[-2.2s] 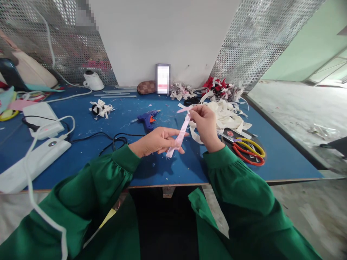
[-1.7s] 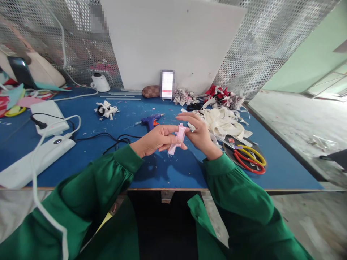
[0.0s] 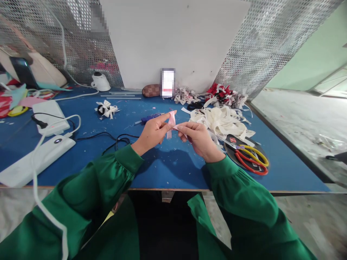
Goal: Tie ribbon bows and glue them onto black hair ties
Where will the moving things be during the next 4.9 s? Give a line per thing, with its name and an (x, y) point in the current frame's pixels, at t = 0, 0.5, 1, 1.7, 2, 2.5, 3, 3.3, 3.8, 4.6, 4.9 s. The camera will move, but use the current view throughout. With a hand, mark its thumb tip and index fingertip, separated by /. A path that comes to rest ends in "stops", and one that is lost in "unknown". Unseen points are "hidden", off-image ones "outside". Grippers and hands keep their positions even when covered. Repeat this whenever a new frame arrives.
pink ribbon: (172, 123) (175, 125) (175, 128) (170, 130) (176, 133) (175, 134) (175, 128) (174, 126) (176, 125) (176, 125) (174, 130)
left hand: (176, 124)/(176, 111) (178, 130)/(178, 118) (178, 136)/(181, 124) (178, 131)/(181, 126) (180, 134)/(184, 122) (181, 133)/(187, 127) (179, 129)/(181, 118) (177, 128)/(178, 117) (176, 134)/(180, 123) (172, 137)/(182, 125) (179, 133)/(182, 122)
right hand: (177, 126)/(176, 131) (181, 124)/(178, 128) (171, 135)/(170, 135) (173, 138)/(173, 133) (182, 125)/(181, 121) (175, 130)/(175, 130) (181, 124)/(180, 126) (181, 124)/(182, 129) (174, 130)/(172, 133) (170, 137)/(172, 135) (186, 123)/(182, 120)

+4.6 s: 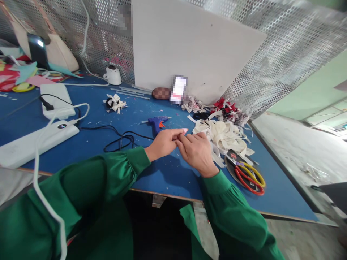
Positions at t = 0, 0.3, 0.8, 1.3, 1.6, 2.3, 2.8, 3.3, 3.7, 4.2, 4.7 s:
pink ribbon: (184, 131) (182, 135) (184, 135) (183, 132) (185, 135) (181, 140) (182, 138) (182, 139) (180, 135) (181, 135) (182, 134)
left hand: (179, 143)/(190, 132) (187, 139)/(190, 129) (189, 137)/(190, 125) (187, 137)/(187, 128) (189, 140)/(191, 137) (178, 122)/(187, 133) (187, 130)/(186, 136) (187, 133)/(185, 138) (181, 129)/(182, 133) (181, 128)/(173, 139) (183, 130)/(176, 138)
right hand: (177, 142)/(179, 140) (196, 131)/(191, 128) (182, 137)/(182, 141) (193, 132)/(194, 142) (191, 137)/(189, 147) (184, 143)/(178, 143) (189, 132)/(190, 139) (191, 127)/(193, 137) (189, 129)/(191, 139) (182, 127)/(185, 134) (189, 123)/(191, 133)

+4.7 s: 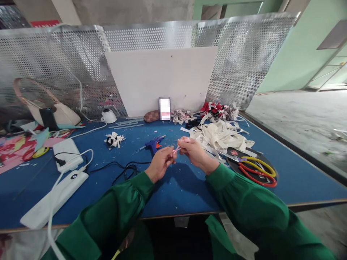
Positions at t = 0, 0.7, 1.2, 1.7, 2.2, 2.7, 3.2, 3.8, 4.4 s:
left hand: (175, 147)/(172, 156) (179, 150)/(180, 155) (179, 155)/(179, 162) (176, 150)/(175, 155) (174, 148)/(174, 154) (173, 148)/(173, 153) (175, 149)/(174, 153) (176, 152)/(177, 155) (173, 154)/(177, 156)
right hand: (177, 141)/(183, 147) (177, 143)/(183, 148) (177, 144)/(183, 151) (176, 145)/(176, 143) (175, 149)/(179, 155) (179, 146)/(182, 148) (179, 143)/(180, 146) (178, 150)/(175, 153) (178, 150)/(178, 153)

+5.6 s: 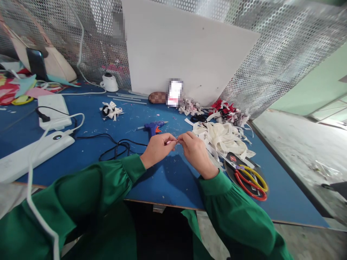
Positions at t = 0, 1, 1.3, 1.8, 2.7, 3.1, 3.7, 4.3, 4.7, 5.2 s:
pink ribbon: (176, 142) (176, 142) (170, 139) (168, 138) (174, 135) (172, 136) (167, 138) (172, 139) (177, 146) (179, 144)
left hand: (176, 142)/(177, 144) (176, 137)/(181, 137) (171, 130)/(175, 133) (170, 128)/(173, 134) (178, 138)/(176, 141) (176, 133)/(174, 138) (173, 134)/(172, 138) (177, 132)/(176, 141) (182, 146)/(174, 149) (183, 145)/(171, 148)
right hand: (182, 139)/(178, 142) (179, 139)/(178, 143) (175, 141)/(174, 142) (171, 143)/(170, 147) (177, 139)/(178, 146) (176, 141)/(175, 145) (175, 145)/(176, 151) (180, 140)/(179, 142) (179, 139)/(180, 142) (180, 137)/(181, 143)

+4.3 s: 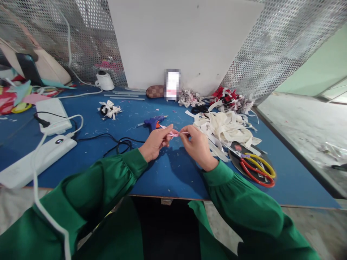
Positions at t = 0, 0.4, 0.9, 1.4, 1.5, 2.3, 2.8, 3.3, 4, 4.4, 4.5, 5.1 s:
pink ribbon: (173, 134) (179, 139) (180, 138) (178, 140) (178, 140) (179, 136) (180, 142) (174, 131) (180, 138) (177, 142) (178, 142) (178, 138)
left hand: (177, 126)/(177, 134) (183, 139)/(176, 143) (184, 138)/(173, 143) (183, 136)/(175, 146) (181, 136)/(176, 146) (187, 140)/(177, 144) (190, 147)/(181, 151) (181, 132)/(177, 135) (180, 133)/(177, 136) (181, 133)/(179, 135) (180, 132)/(178, 135) (182, 135)/(177, 139)
right hand: (181, 134)/(180, 136) (180, 133)/(182, 136) (181, 130)/(182, 136) (179, 133)/(183, 138) (178, 134)/(182, 139) (182, 129)/(184, 134) (178, 133)/(183, 139) (184, 125)/(181, 134) (179, 131)/(185, 136) (178, 134)/(183, 140) (179, 132)/(184, 138) (180, 130)/(183, 136)

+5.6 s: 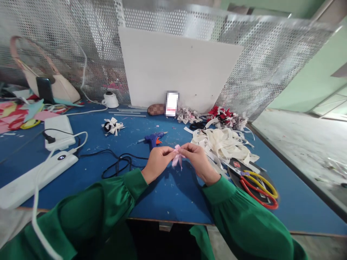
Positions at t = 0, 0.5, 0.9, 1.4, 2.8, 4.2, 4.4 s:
left hand: (180, 151)/(179, 156) (177, 149)/(176, 151) (180, 154)/(176, 155) (182, 155)/(179, 157) (179, 149)/(177, 152) (177, 145)/(174, 150) (179, 147)/(177, 155)

